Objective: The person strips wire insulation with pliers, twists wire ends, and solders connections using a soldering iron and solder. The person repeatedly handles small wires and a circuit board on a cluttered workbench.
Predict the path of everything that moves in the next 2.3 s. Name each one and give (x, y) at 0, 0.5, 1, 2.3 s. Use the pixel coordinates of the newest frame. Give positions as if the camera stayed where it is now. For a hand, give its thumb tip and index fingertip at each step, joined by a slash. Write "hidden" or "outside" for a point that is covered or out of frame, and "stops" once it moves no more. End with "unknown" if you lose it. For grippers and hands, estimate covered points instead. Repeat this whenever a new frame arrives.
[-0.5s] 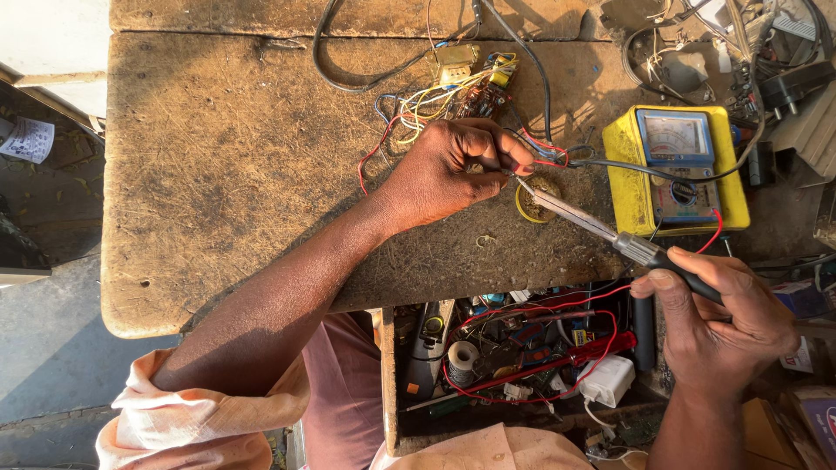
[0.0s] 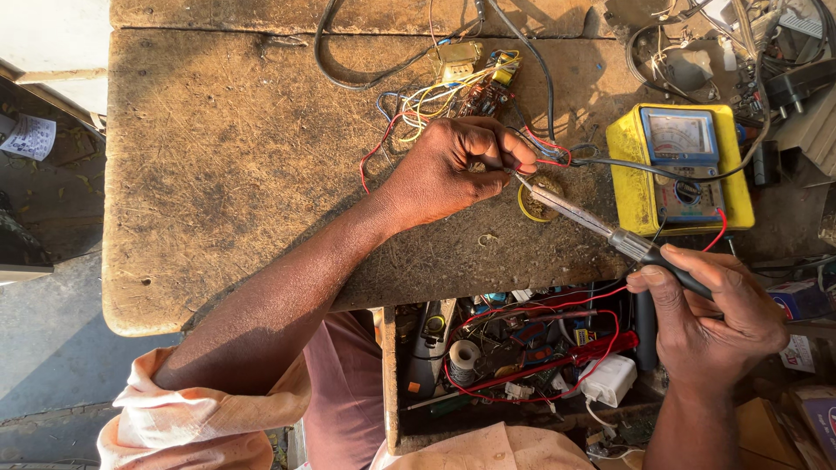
soldering iron with black handle: (626, 243) (621, 242) (619, 242) (735, 254)
right hand: (648, 262)/(667, 253) (652, 259)/(663, 251) (652, 258)/(660, 250) (754, 291)/(760, 282)

